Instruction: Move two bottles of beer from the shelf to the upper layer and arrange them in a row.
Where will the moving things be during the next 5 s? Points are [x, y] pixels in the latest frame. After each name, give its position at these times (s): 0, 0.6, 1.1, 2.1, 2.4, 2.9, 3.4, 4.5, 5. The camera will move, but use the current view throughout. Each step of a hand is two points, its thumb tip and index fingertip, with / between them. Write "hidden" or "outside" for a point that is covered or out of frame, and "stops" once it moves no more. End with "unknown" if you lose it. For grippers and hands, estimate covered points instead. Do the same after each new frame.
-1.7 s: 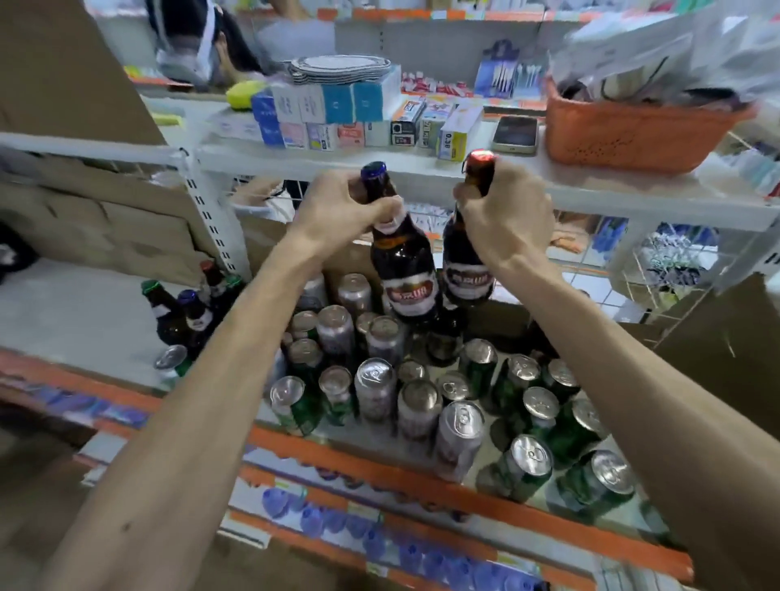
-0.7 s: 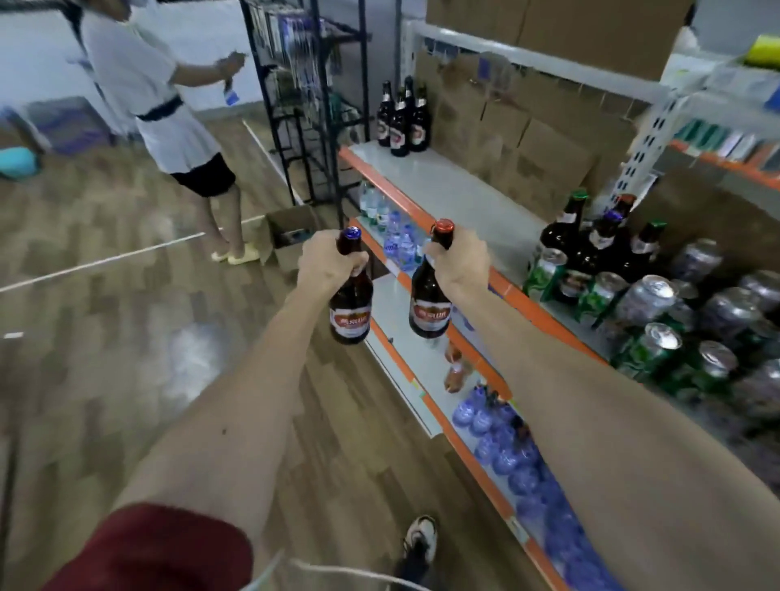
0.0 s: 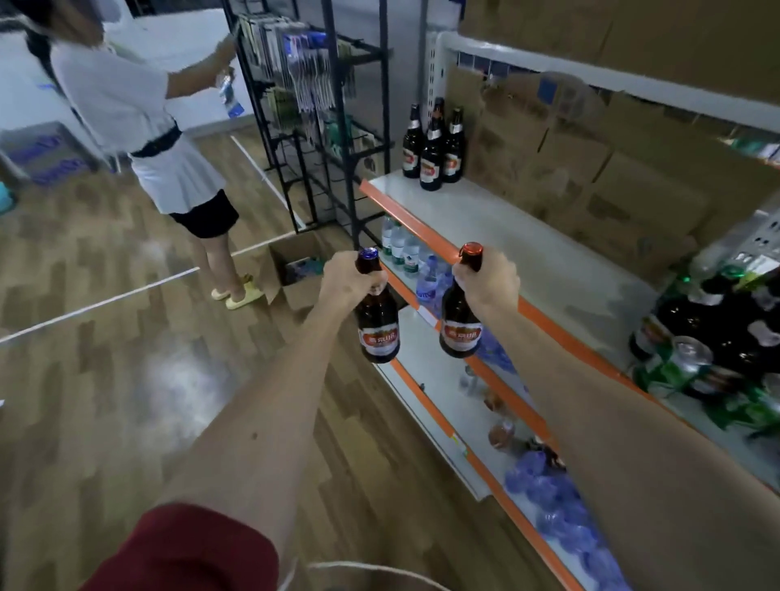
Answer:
brown beer bottle with blue cap: [377, 319] [315, 209] [335, 152] [371, 128] [368, 128] [371, 134] stops
brown beer bottle with red cap: [461, 313] [363, 212] [366, 157] [392, 139] [389, 140] [386, 147] [389, 146] stops
left hand: [381, 279]/[376, 280] [328, 179]/[322, 181] [349, 135]/[343, 136] [392, 119]/[394, 120] [389, 120]/[393, 120] [389, 129]/[396, 125] [386, 131]/[392, 128] [389, 128]/[403, 122] [412, 83]/[420, 83]
right hand: [464, 267]/[470, 266] [370, 179]/[379, 184] [374, 128]/[383, 136] [409, 120]/[417, 124] [405, 122]/[415, 124] [401, 131]/[409, 136] [400, 133]/[413, 136] [395, 132]/[410, 133] [412, 112]/[422, 128]

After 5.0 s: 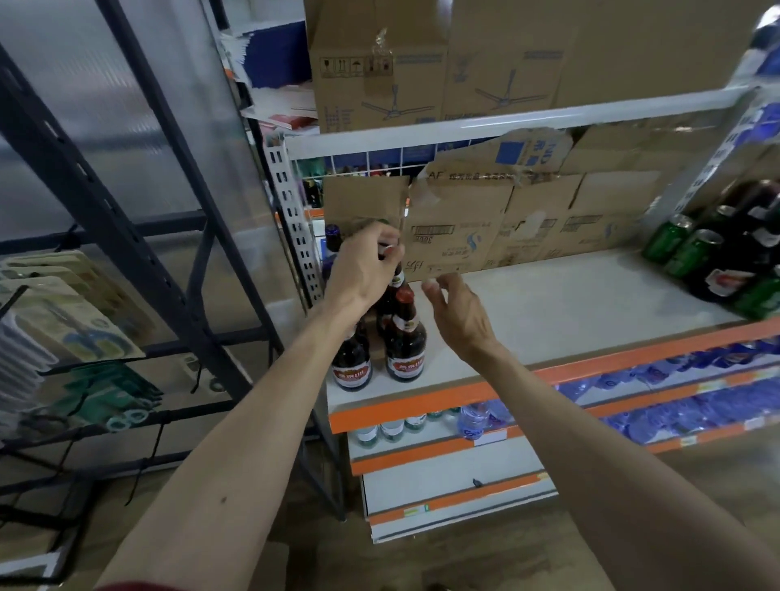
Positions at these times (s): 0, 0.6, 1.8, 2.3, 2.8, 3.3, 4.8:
left hand: [402, 243]/[397, 233] outside outside outside outside outside outside
right hand: [427, 280]/[437, 287] outside outside outside outside outside outside

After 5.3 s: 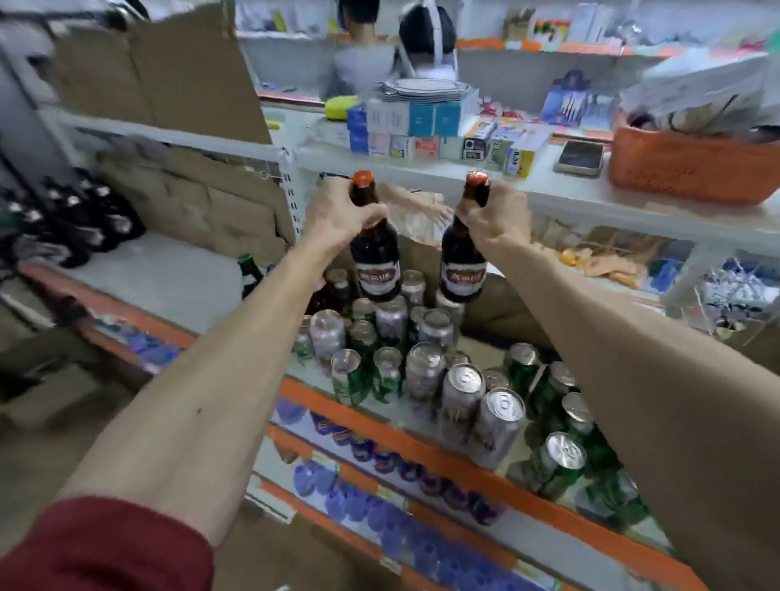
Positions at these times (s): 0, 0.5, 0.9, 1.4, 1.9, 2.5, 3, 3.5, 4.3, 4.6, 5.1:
brown beer bottle with orange cap: [375, 252] [106, 375] [8, 415] outside outside [11, 235] [106, 217] [132, 214] [141, 220] stops
brown beer bottle with orange cap: [463, 253] [187, 353] [69, 375] outside outside [22, 211] [96, 205] [107, 198] [122, 205] stops
left hand: [384, 208]/[368, 210] [76, 334]/[46, 348] outside outside outside outside [86, 188]/[84, 191] [109, 181]/[118, 178] [126, 194]/[126, 195] stops
right hand: [466, 200]/[477, 202] [171, 296]/[196, 295] [48, 326]/[63, 327] outside outside [20, 180]/[34, 189] [119, 184]/[130, 189] [129, 180]/[139, 185] [141, 192]/[152, 194] [139, 196]/[155, 194] [139, 198]/[155, 197]

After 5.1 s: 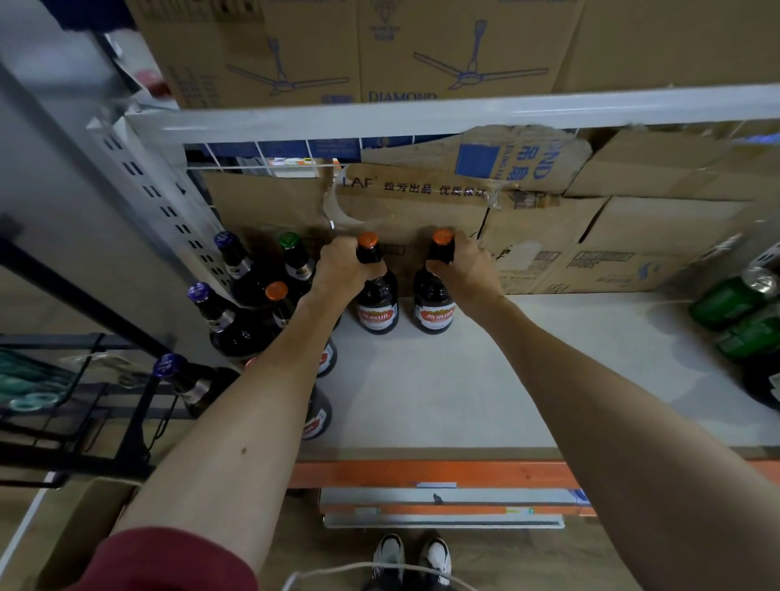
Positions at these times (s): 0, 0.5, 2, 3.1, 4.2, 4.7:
brown beer bottle with orange cap: [375, 296] [376, 295] hidden hidden [373, 279] [373, 279]
brown beer bottle with orange cap: [434, 294] [433, 294] [472, 316] stops
left hand: [383, 266]/[371, 260] [385, 265]/[370, 259] outside outside outside outside
right hand: [430, 262]/[449, 247] [428, 261]/[447, 240] outside outside outside outside

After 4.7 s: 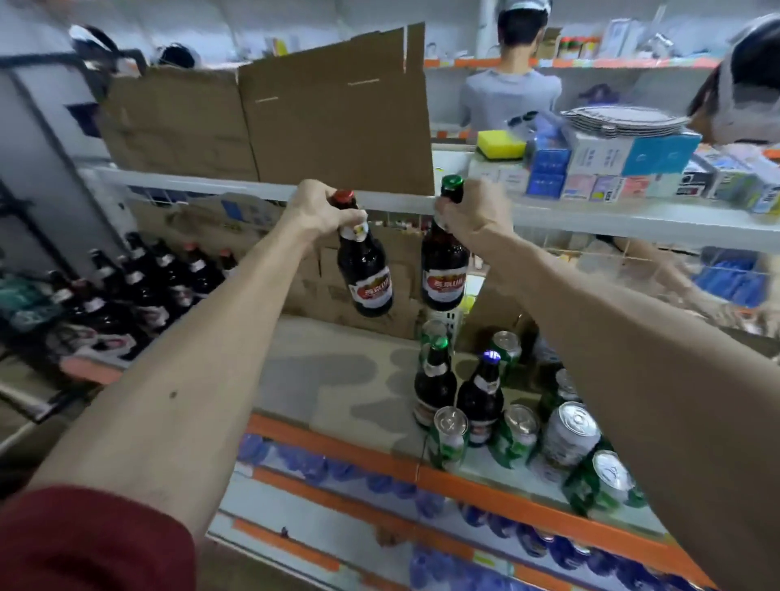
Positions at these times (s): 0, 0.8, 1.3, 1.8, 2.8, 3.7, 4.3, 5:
brown beer bottle with red cap: [363, 266] [82, 342] [121, 300] [151, 301] [159, 301] [155, 299] [155, 298] [160, 291]
brown beer bottle with green cap: [445, 258] [156, 316] [185, 294] [205, 305] [209, 311] [210, 312] [211, 313] [218, 316]
left hand: [366, 217]/[349, 218] [86, 291]/[58, 299] [122, 260]/[111, 265] [163, 274]/[161, 276] [172, 282]/[176, 278] [166, 284]/[169, 280] [166, 283]/[173, 277] [227, 252]/[236, 252]
right hand: [440, 198]/[454, 212] [131, 264]/[148, 276] [163, 248]/[179, 253] [192, 261]/[213, 269] [198, 277]/[212, 282] [193, 286]/[213, 282] [190, 285]/[209, 281] [240, 284]/[261, 296]

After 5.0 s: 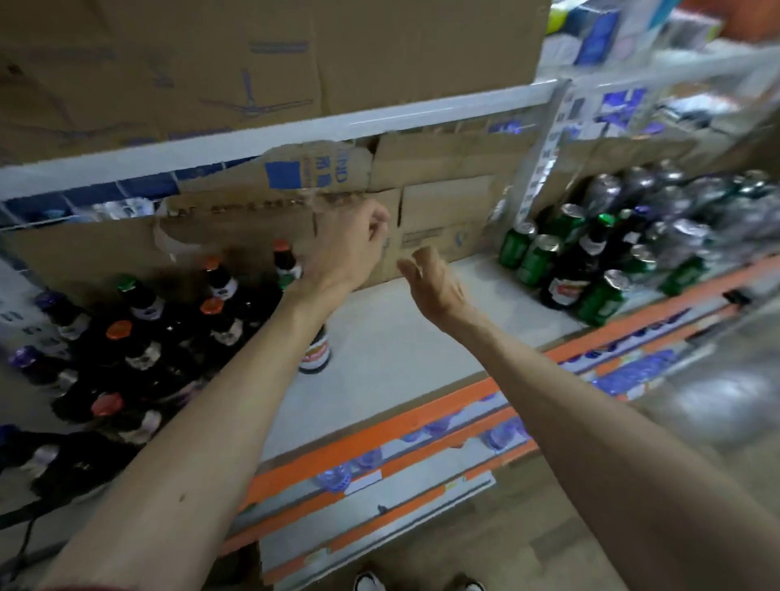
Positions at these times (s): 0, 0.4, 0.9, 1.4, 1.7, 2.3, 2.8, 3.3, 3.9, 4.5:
brown beer bottle with green cap: hidden [580, 267] [580, 267] [581, 268] [580, 268] [619, 213] [489, 292] [270, 411] [230, 423] [242, 403]
brown beer bottle with blue cap: hidden [627, 246] [627, 246] [625, 249] [620, 248] [652, 189] [547, 241] [349, 347] [316, 371] [307, 382]
left hand: [383, 222]/[385, 219] [596, 285]/[589, 280] [619, 278]/[599, 273] [615, 241]/[590, 230] [613, 253]/[588, 240] [653, 175]/[631, 179] [521, 240]/[493, 255] [264, 367]/[240, 389] [216, 387]/[204, 397] [233, 378]/[223, 384]
right hand: [402, 258]/[417, 263] [719, 310]/[727, 309] [758, 306]/[775, 308] [636, 231]/[643, 223] [623, 229]/[624, 222] [663, 143]/[659, 136] [551, 187]/[548, 185] [320, 305]/[334, 302] [284, 330]/[298, 324] [279, 344]/[299, 342]

